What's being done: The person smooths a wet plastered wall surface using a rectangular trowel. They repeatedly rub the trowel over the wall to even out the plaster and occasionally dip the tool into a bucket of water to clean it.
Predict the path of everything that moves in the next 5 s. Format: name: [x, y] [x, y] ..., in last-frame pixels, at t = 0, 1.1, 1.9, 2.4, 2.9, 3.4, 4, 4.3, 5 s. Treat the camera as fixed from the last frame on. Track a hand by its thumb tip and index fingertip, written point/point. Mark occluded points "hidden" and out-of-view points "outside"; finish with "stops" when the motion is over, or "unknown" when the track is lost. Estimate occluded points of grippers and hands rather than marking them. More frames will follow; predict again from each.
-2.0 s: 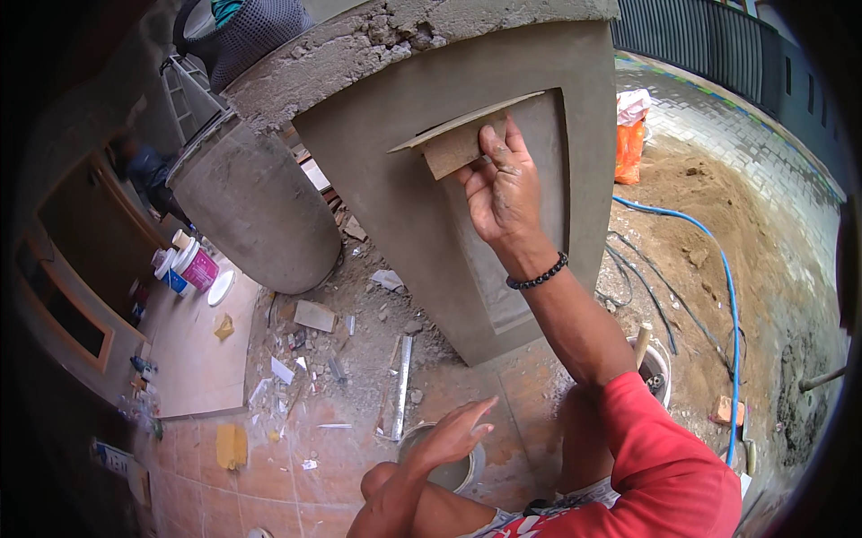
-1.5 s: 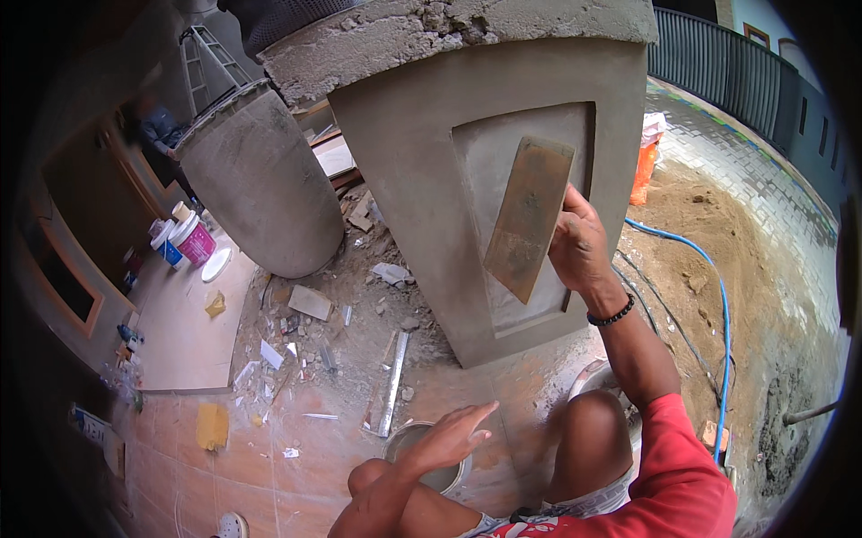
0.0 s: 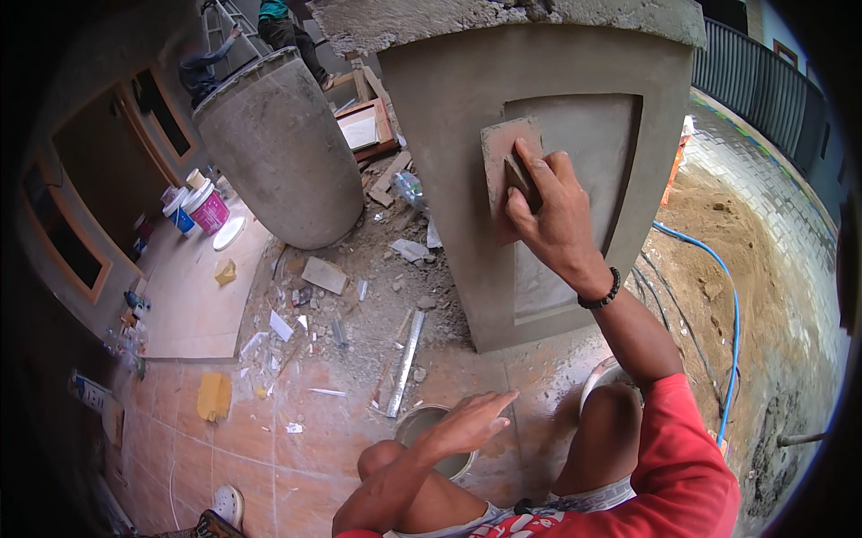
rectangular plastering trowel: [516, 178] [547, 179] [541, 179] [516, 161] [488, 137] [463, 173] [528, 182] [527, 184] [489, 250]
right hand: [520, 194]/[523, 143] [569, 184]/[538, 131] [556, 172]/[515, 121] [522, 176]/[524, 117] [501, 160]/[485, 102] [472, 189]/[451, 147] [548, 182]/[521, 127] [543, 187]/[514, 133] [501, 263]/[479, 222]

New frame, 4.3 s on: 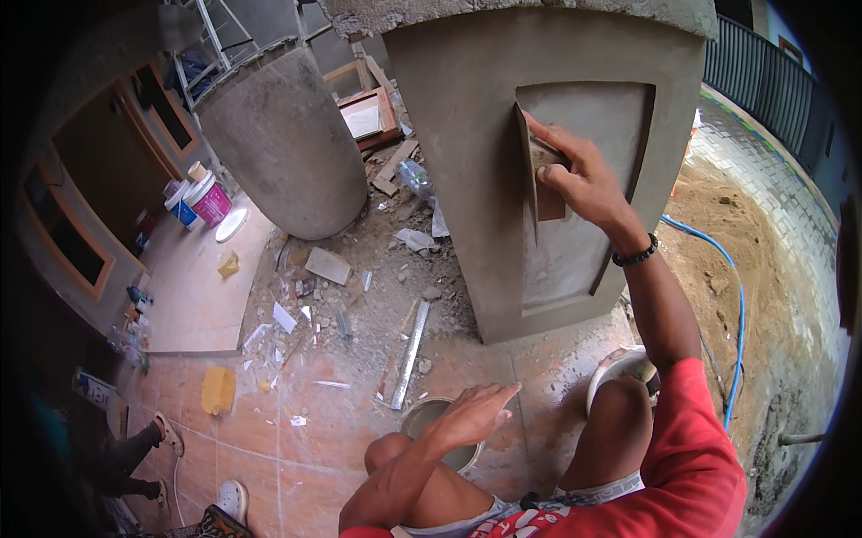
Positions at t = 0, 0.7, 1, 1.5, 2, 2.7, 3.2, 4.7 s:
rectangular plastering trowel: [535, 172] [495, 240] [513, 154] [557, 199] [540, 281] [491, 200] [500, 257] [573, 142]
left hand: [507, 414]/[514, 385] [509, 417]/[517, 387] [506, 418]/[514, 387] [502, 414]/[508, 386] [502, 416]/[510, 387] [502, 416]/[508, 385] [497, 419]/[506, 391] [479, 396]/[486, 368]
right hand: [552, 175]/[521, 120] [507, 253]/[485, 211] [525, 174]/[509, 122] [573, 203]/[558, 146] [552, 279]/[533, 242] [508, 209]/[484, 164] [509, 261]/[485, 229] [593, 137]/[576, 121]

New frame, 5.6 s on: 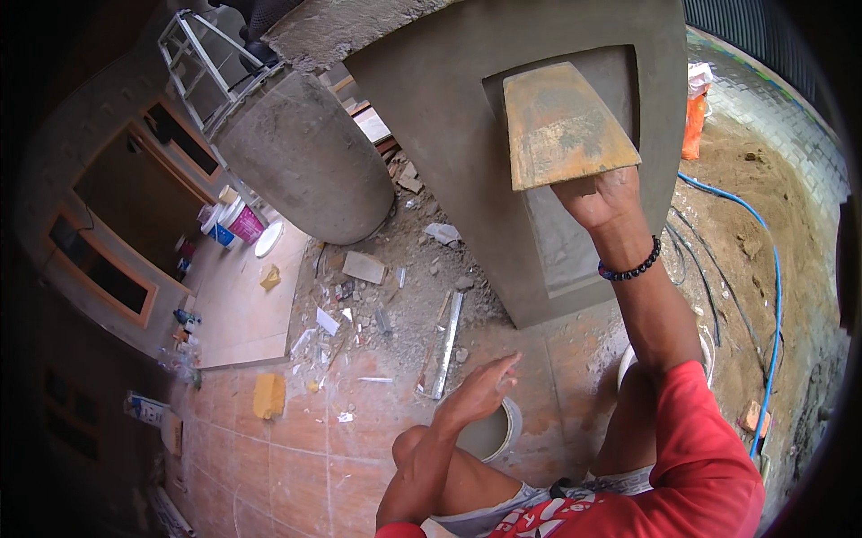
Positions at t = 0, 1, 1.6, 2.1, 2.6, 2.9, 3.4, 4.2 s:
rectangular plastering trowel: [566, 128] [553, 47] [631, 85] [604, 84] [573, 156] [593, 113] [543, 167] [495, 162]
right hand: [595, 117]/[563, 95] [571, 60]/[525, 39] [642, 87]/[624, 38] [601, 84]/[608, 45] [587, 143]/[582, 98] [624, 101]/[611, 75] [565, 153]/[544, 116] [505, 170]/[491, 123]

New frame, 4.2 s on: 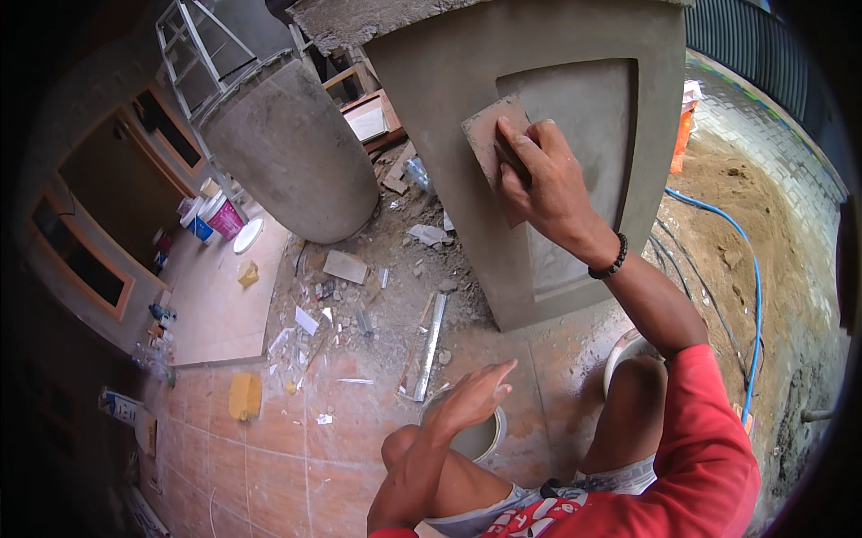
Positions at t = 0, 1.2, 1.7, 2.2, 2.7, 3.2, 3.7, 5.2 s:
rectangular plastering trowel: [505, 159] [545, 143] [531, 148] [540, 172] [493, 218] [654, 349] [630, 397] [498, 173]
left hand: [504, 388]/[510, 361] [512, 388]/[516, 362] [509, 389]/[514, 362] [510, 390]/[515, 363] [499, 390]/[505, 363] [457, 437]/[466, 402] [480, 418]/[470, 394] [482, 402]/[482, 374]
right hand: [513, 168]/[505, 121] [559, 141]/[535, 99] [546, 137]/[516, 98] [548, 157]/[519, 119] [485, 235]/[466, 207] [644, 335]/[632, 337] [627, 383]/[619, 383] [511, 196]/[502, 148]

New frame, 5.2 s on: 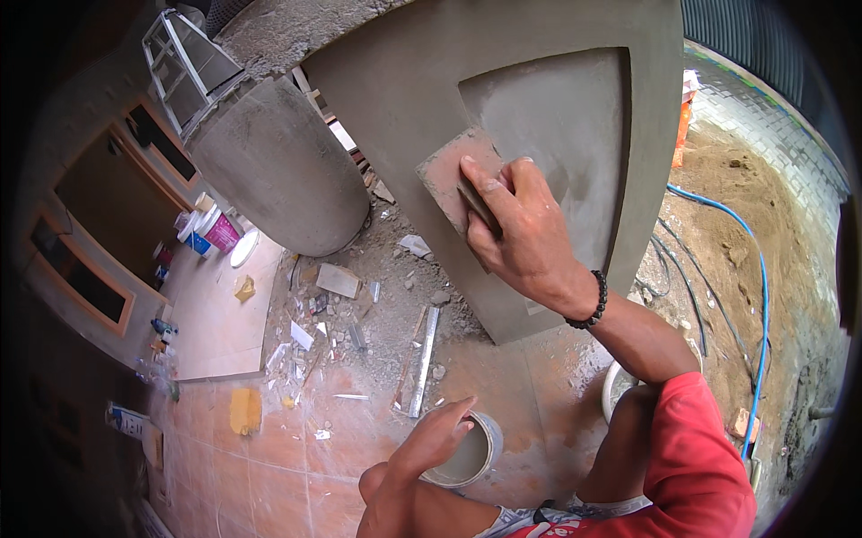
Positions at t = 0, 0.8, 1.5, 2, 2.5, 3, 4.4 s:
rectangular plastering trowel: [470, 192] [455, 156] [514, 162] [508, 160] [489, 172] [434, 184] [518, 203]
right hand: [487, 217]/[472, 165] [460, 181]/[448, 127] [532, 164]/[506, 115] [521, 160]/[486, 117] [508, 193]/[493, 138] [450, 199]/[429, 148] [533, 198]/[499, 156]

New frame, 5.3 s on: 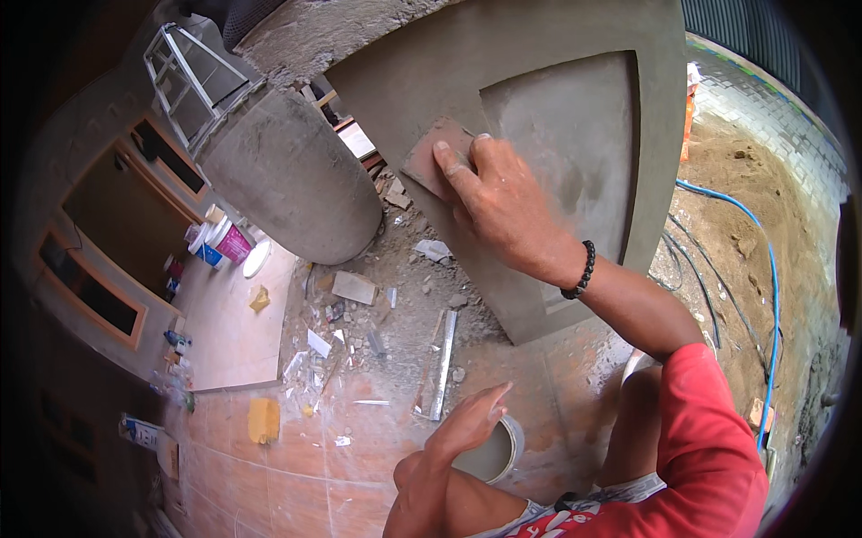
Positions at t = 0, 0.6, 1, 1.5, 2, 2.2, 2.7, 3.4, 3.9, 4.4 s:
rectangular plastering trowel: [454, 172] [537, 196] [524, 163] [524, 164] [520, 170] [523, 188] [460, 189] [454, 190] [529, 172] [530, 205]
right hand: [467, 193]/[442, 152] [555, 200]/[518, 138] [544, 155]/[504, 108] [539, 155]/[491, 110] [534, 162]/[490, 116] [537, 180]/[497, 137] [471, 202]/[458, 152] [468, 205]/[448, 161] [544, 161]/[508, 115] [541, 192]/[508, 148]

